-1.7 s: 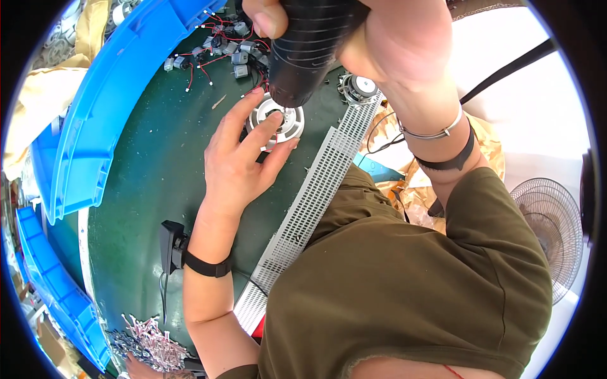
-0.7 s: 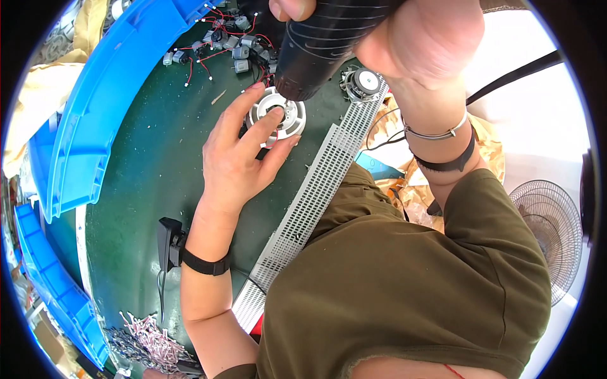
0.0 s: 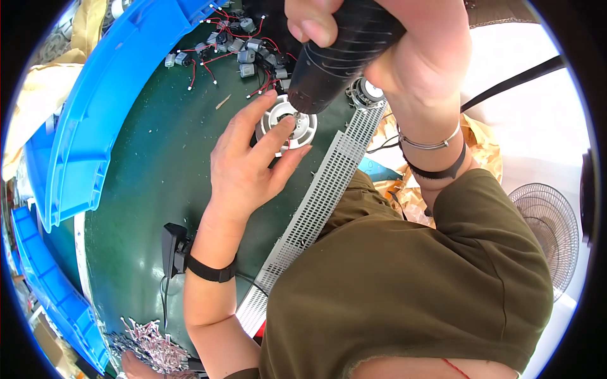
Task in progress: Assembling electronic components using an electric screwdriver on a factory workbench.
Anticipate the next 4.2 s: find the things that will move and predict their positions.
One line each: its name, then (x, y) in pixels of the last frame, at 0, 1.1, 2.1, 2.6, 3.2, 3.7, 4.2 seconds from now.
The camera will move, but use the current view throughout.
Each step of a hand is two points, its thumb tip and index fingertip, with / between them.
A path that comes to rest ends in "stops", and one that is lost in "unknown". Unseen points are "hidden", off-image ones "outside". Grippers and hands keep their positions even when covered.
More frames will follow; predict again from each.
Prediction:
black electric screwdriver: (337, 52) outside hidden hidden hidden hidden outside
round white plastic housing: (288, 124) (125, 274) stops
round white plastic housing: hidden hidden hidden (138, 145) (278, 129) (273, 127) (286, 123)
small grey motor with red and black wires: hidden hidden (234, 122) (308, 109) (290, 108) (273, 125) (285, 122)
left hand: (299, 149)/(290, 122) (238, 63)/(224, 60) (74, 52)/(77, 43) (125, 133)/(124, 110) (294, 142)/(262, 96) (290, 143)/(233, 102) (293, 147)/(287, 124)

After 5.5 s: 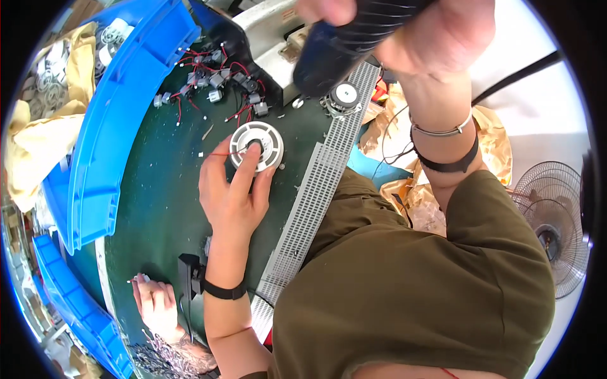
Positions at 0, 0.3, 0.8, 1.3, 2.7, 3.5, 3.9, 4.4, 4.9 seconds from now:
black electric screwdriver: (346, 38) (281, 60) (293, 64) (302, 81) (219, 10) (52, 77) stops
round white plastic housing: (256, 147) (254, 148) (262, 145) (262, 144) (134, 305) stops
round white plastic housing: hidden hidden hidden hidden hidden hidden hidden (215, 151) (259, 151)
small grey motor with red and black wires: (255, 145) (247, 152) (253, 148) (252, 147) (94, 314) hidden hidden hidden hidden
small grey motor with red and black wires: hidden hidden hidden hidden hidden (216, 152) (226, 155) (271, 90) (256, 139)
left hand: (267, 166)/(257, 145) (270, 165)/(258, 144) (273, 166)/(261, 144) (278, 166)/(262, 143) (165, 146)/(160, 140) (40, 103)/(45, 96) (104, 70)/(101, 59) (221, 177)/(196, 134) (283, 164)/(241, 119)
right hand: outside outside (148, 44)/outside (192, 117)/(163, 79) (209, 21)/outside (228, 129)/(211, 132) (239, 163)/(217, 145) (275, 108)/(258, 82) (269, 143)/(255, 126)

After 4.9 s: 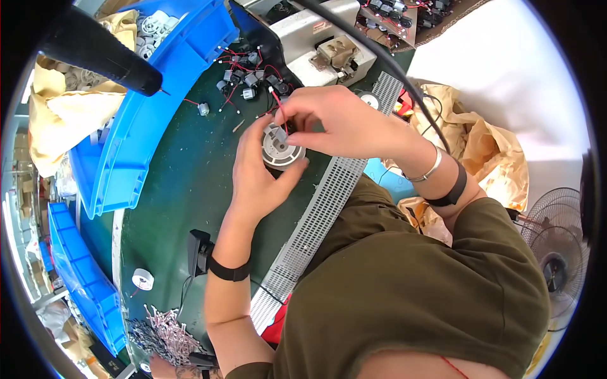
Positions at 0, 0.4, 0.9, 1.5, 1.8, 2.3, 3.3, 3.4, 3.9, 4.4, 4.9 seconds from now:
black electric screwdriver: (100, 52) (100, 52) (100, 52) (100, 52) (104, 54) (337, 8) (339, 66) (320, 72) (304, 86) (314, 96) (311, 45)
round white plastic housing: (283, 147) (277, 147) (273, 145) (271, 140) (271, 148) (274, 142) (278, 141) (277, 143) (279, 142) (281, 142) (165, 194)
small grey motor with red and black wires: (281, 135) (257, 118) (263, 144) (254, 142) (259, 152) (275, 138) (279, 136) (278, 138) (273, 140) (272, 141) (160, 197)
left hand: (303, 162)/(269, 116) (296, 165)/(253, 117) (298, 160)/(260, 126) (298, 155)/(272, 133) (297, 162)/(284, 142) (286, 162)/(277, 141) (287, 161)/(277, 141) (286, 161)/(276, 142) (294, 160)/(281, 141) (297, 160)/(284, 139) (184, 201)/(157, 189)
right hand: (292, 140)/(281, 123) (290, 125)/(279, 109) (289, 147)/(283, 133) (303, 140)/(293, 132) (94, 50)/outside outside outside outside (227, 55)/(241, 14) (232, 92)/(228, 43) outside

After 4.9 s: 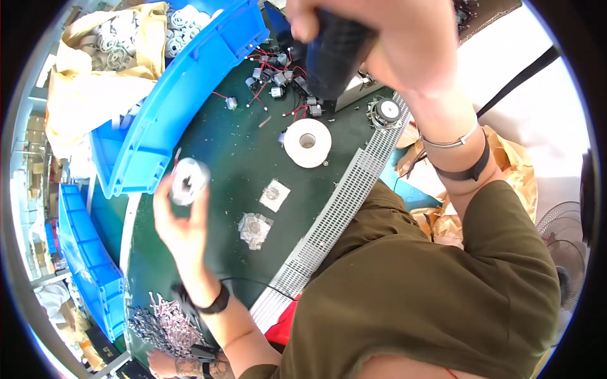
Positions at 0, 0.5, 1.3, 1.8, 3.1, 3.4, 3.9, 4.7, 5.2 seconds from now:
black electric screwdriver: (337, 52) (287, 13) (140, 74) (140, 74) (140, 74) (140, 74) (232, 11) (375, 41) (386, 45)
round white plastic housing: (189, 182) (166, 252) stops
round white plastic housing: hidden hidden hidden (134, 71) (305, 143) (306, 142) (310, 141) (301, 145) (301, 144)
small grey motor with red and black wires: (188, 182) (177, 214) (167, 257) stops
small grey motor with red and black wires: (231, 102) (253, 122) (292, 159) (307, 136) (313, 144) (312, 143) (313, 141) (292, 152) (293, 153)
left hand: (206, 192)/(180, 177) (234, 102)/(215, 115) (117, 49)/(114, 43) (143, 71)/(137, 54) (317, 163)/(296, 120) (312, 165)/(297, 115) (322, 166)/(290, 127) (308, 163)/(302, 143) (310, 164)/(302, 142)
right hand: outside (217, 38)/(246, 10) (287, 152)/(277, 130) (298, 136)/(289, 116) (318, 145)/(303, 131) (318, 142)/(306, 140) (139, 0)/outside (360, 14)/outside (371, 13)/outside

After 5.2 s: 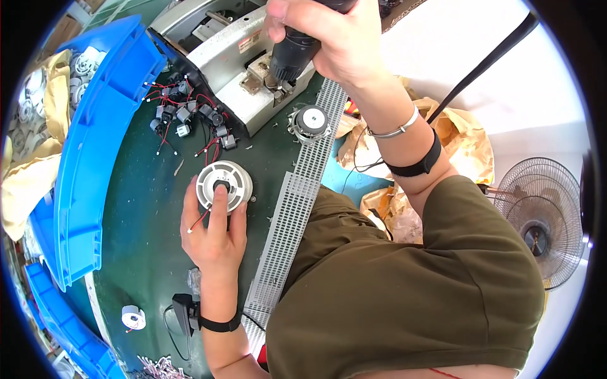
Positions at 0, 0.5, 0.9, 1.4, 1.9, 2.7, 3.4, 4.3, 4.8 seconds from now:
black electric screwdriver: (303, 40) (315, 41) (253, 87) (248, 95) (241, 116) (226, 38) (77, 71) stops
round white plastic housing: (222, 186) (222, 187) (226, 175) (232, 175) (232, 175) (142, 344) stops
small grey motor with red and black wires: (221, 186) (221, 186) (224, 177) (230, 176) (229, 175) hidden hidden hidden hidden
small grey motor with red and black wires: hidden hidden hidden hidden hidden hidden (149, 156) (204, 165) (216, 146)
left hand: (238, 202)/(222, 184) (238, 202)/(222, 186) (245, 194)/(227, 181) (249, 195)/(230, 181) (248, 193)/(229, 179) (107, 308)/(91, 311) (152, 176)/(140, 169) (23, 150)/(21, 156) (224, 197)/(197, 173)
right hand: (270, 9)/outside (279, 29)/outside (132, 123)/(126, 7) (137, 148)/(113, 43) (126, 176)/(95, 107) (111, 100)/(144, 28) (161, 167)/(122, 122) (221, 170)/(204, 148) (230, 159)/(212, 125)

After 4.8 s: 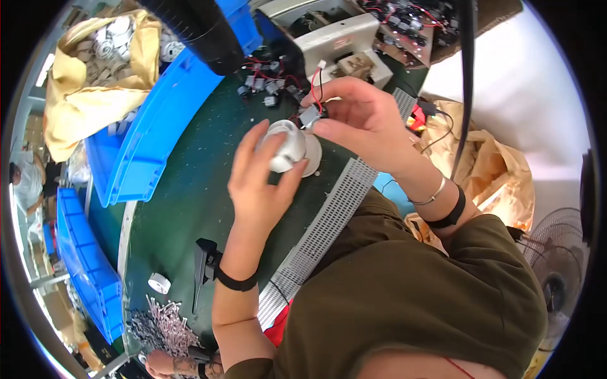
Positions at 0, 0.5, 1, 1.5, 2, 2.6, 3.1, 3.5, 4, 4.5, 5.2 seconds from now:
black electric screwdriver: (199, 28) (199, 28) (199, 28) (247, 17) (406, 35) (403, 43) (409, 48) (402, 46) (401, 64) (327, 85) (336, 57)
round white plastic housing: (284, 146) (300, 154) (302, 156) (311, 149) (296, 158) (297, 159) (298, 158) (298, 156) (299, 155) (301, 154) (304, 154)
small grey motor with red and black wires: (308, 117) (301, 140) (305, 153) (300, 156) (295, 158) (296, 159) (296, 157) (297, 156) (297, 154) (300, 152) (304, 154)
left hand: (296, 165)/(280, 137) (313, 172)/(283, 136) (324, 179)/(283, 137) (320, 173)/(312, 149) (300, 177)/(298, 155) (302, 179)/(300, 156) unknown
right hand: (317, 129)/(309, 100) (312, 149)/(301, 131) (317, 141)/(291, 115) (148, 14)/outside outside (387, 15)/outside (398, 13)/outside (394, 9)/outside (392, 2)/outside (258, 51)/(258, 8) (253, 114)/(253, 52)

